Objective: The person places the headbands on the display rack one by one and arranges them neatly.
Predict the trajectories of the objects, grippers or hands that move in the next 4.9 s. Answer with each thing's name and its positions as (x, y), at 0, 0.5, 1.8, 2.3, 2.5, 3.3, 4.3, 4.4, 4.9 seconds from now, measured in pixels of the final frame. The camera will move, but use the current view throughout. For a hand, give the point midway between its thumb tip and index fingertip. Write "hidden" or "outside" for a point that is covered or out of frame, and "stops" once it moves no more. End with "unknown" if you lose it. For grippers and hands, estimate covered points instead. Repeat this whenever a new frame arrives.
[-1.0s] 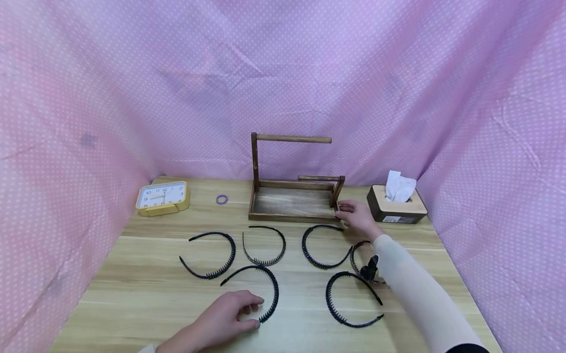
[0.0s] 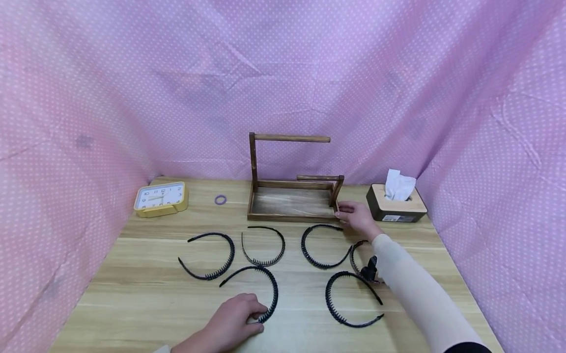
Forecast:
dark navy toothed headband: (275, 286) (276, 287) (276, 190) (307, 168) (318, 167) (334, 175) (336, 177) stops
left hand: (263, 327) (265, 326) (264, 224) (300, 193) (314, 190) (332, 195) (335, 196) (335, 195) (316, 193)

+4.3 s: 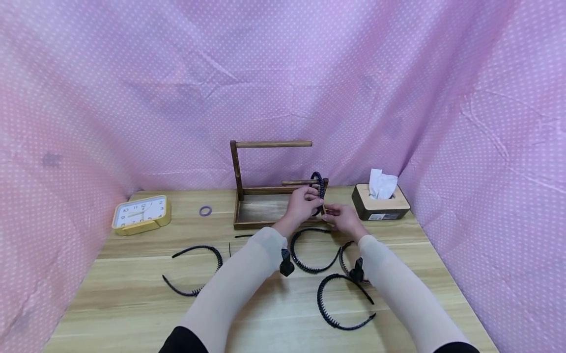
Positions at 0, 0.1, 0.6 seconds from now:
left hand: (320, 198) (320, 198) (301, 197)

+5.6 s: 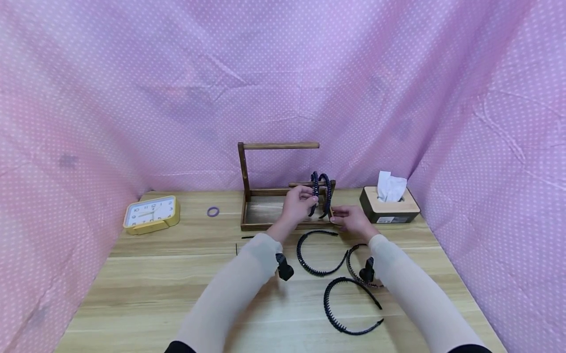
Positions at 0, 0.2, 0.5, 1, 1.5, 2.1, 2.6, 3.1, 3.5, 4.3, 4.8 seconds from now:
beige and black toothed headband: (277, 263) (277, 263) (277, 263) (277, 263) (277, 263) (277, 263) (277, 263) (275, 266) (272, 268) (270, 252) (263, 205)
left hand: (315, 196) (316, 197) (317, 197) (318, 196) (302, 201) (268, 238) (257, 272) (256, 284) (254, 287) (250, 281) (252, 239)

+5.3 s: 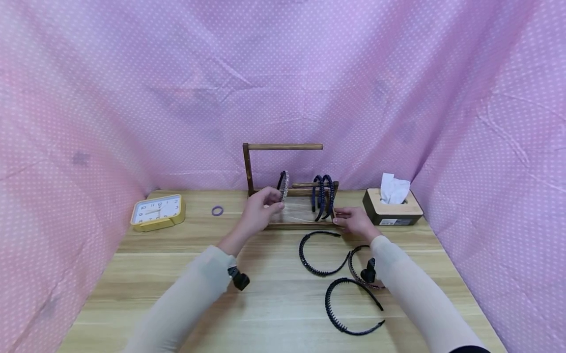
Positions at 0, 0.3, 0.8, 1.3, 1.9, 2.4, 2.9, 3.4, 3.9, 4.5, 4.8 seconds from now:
beige and black toothed headband: (287, 178) (302, 180) (312, 185) stops
left hand: (280, 202) (297, 196) (310, 199) (312, 199) (312, 199) (303, 197) (246, 204) (241, 214) stops
right hand: (333, 216) (333, 216) (333, 215) (333, 216) (333, 216) (333, 216) (333, 216) (333, 216) (334, 216) (338, 218) (358, 231)

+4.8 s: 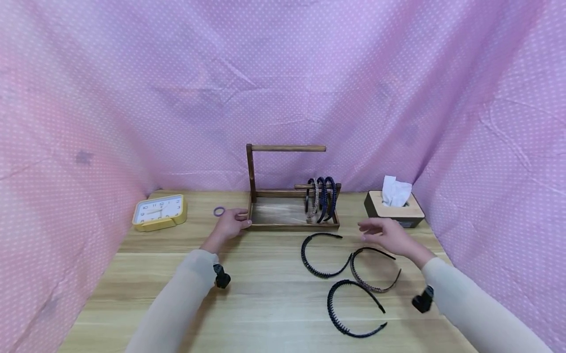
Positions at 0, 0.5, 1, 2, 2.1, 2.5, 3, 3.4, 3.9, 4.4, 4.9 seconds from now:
pink and black toothed headband: (354, 271) (354, 271) (354, 270) (358, 264) (357, 260) (363, 243) (373, 200) (360, 165) (334, 146) (308, 146) (280, 148)
right hand: (360, 233) (378, 275) (372, 291) (371, 286) (372, 282) (378, 261) (385, 219) (367, 184) (340, 162) (309, 160) (279, 162)

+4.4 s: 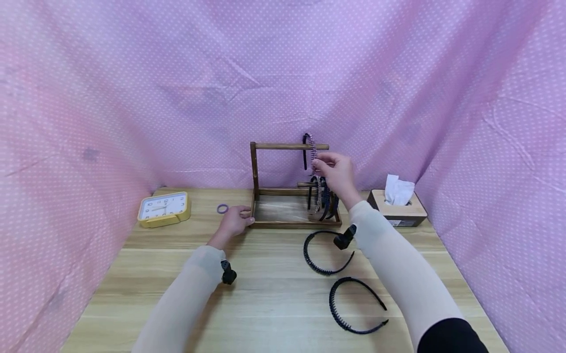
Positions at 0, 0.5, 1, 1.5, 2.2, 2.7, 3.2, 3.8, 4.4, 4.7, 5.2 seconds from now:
pink and black toothed headband: (311, 144) (283, 147) (266, 148) (263, 148) stops
right hand: (312, 158) (282, 160) (264, 162) (260, 164) (261, 163) (279, 169) (327, 218) (349, 290) (342, 320) (340, 326) (337, 328)

